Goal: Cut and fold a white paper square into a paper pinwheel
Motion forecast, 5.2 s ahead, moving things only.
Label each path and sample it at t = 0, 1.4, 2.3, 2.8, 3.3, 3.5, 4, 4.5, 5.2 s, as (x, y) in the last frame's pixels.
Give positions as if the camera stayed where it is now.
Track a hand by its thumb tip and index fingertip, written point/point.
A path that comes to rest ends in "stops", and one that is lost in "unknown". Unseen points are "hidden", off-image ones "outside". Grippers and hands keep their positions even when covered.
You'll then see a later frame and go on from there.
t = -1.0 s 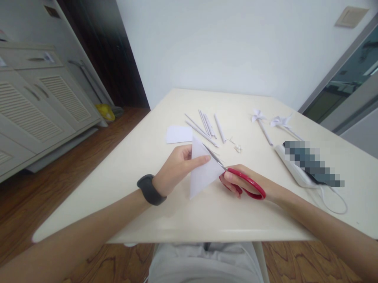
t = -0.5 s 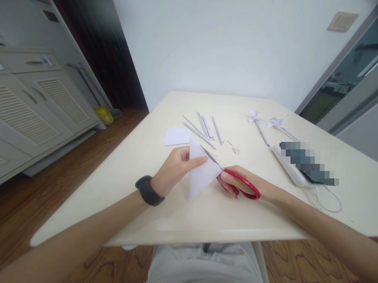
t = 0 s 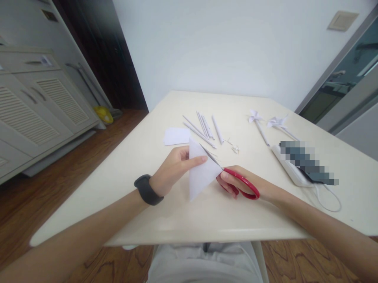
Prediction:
right hand: (220, 177)/(234, 193) (223, 177)/(217, 176) (220, 175)/(234, 191) (222, 176)/(238, 192) (221, 174)/(238, 190) (220, 174)/(236, 190) (222, 179)/(240, 192) (221, 176)/(236, 189) (221, 179)/(233, 187)

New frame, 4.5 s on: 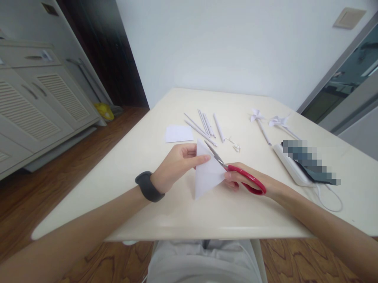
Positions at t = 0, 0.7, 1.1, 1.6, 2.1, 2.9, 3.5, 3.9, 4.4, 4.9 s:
left hand: (213, 155)/(215, 156) (210, 153)/(213, 153) (210, 154)/(214, 152) (210, 154)/(212, 154) (209, 154)/(212, 154) (206, 150)/(204, 156) (209, 152)/(207, 159) (210, 156)/(210, 161) (210, 156)/(205, 163) (210, 155)/(206, 162)

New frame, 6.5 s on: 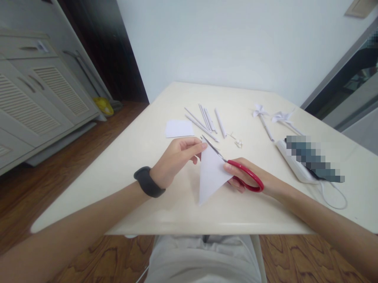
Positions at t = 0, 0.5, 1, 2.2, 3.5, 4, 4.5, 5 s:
folded white paper triangle: (211, 172) (211, 173) (211, 172) (211, 172) (210, 163) (210, 160) (208, 159) (214, 162)
red-handled scissors: (231, 164) (231, 165) (231, 165) (230, 165) (238, 149) (242, 147) (238, 146) (241, 145)
left hand: (209, 145)/(206, 156) (207, 145)/(202, 157) (208, 144)/(202, 157) (209, 145)/(203, 158) (219, 163)/(222, 155) (217, 160)/(220, 152) (214, 158)/(216, 147) (223, 172)/(222, 172)
right hand: (225, 167)/(240, 188) (225, 169)/(241, 190) (225, 168)/(241, 191) (223, 170)/(242, 190) (229, 160)/(233, 166) (231, 158)/(236, 164) (229, 157)/(232, 162) (229, 155)/(235, 161)

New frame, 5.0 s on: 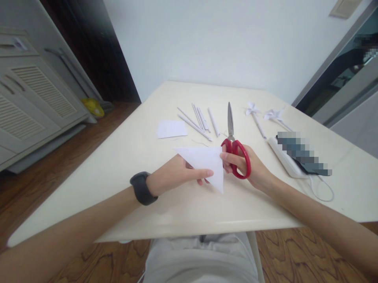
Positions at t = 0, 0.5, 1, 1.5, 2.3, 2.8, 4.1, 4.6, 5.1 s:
folded white paper triangle: (207, 162) (205, 159) (192, 151) (190, 153) (179, 139) (180, 143) (193, 142) (187, 136) (168, 128)
red-handled scissors: (233, 144) (229, 145) (226, 152) (224, 153) (225, 153) (227, 158) (230, 160) (227, 161) (223, 162)
left hand: (216, 172)/(215, 172) (214, 168)/(212, 163) (213, 161)/(205, 175) (214, 162)/(205, 177) (200, 148)/(190, 164) (203, 154)/(195, 168) (214, 168)/(214, 174) (209, 161)/(210, 171) (201, 146)/(201, 161)
right hand: (222, 155)/(227, 160) (220, 157)/(225, 162) (217, 167)/(224, 168) (216, 170)/(225, 171) (231, 151)/(221, 172) (228, 172)/(212, 172) (216, 174)/(224, 173) (215, 177)/(220, 178) (223, 164)/(214, 182)

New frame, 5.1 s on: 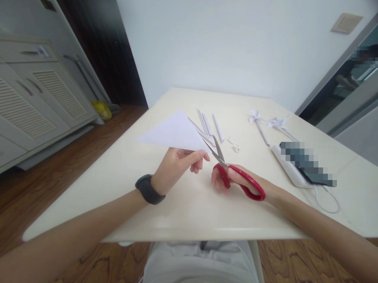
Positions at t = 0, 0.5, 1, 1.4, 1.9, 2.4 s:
left hand: (206, 151)/(206, 165) (210, 155)/(211, 166) stops
right hand: (227, 170)/(217, 187) (224, 177)/(222, 187) (225, 176)/(220, 186) stops

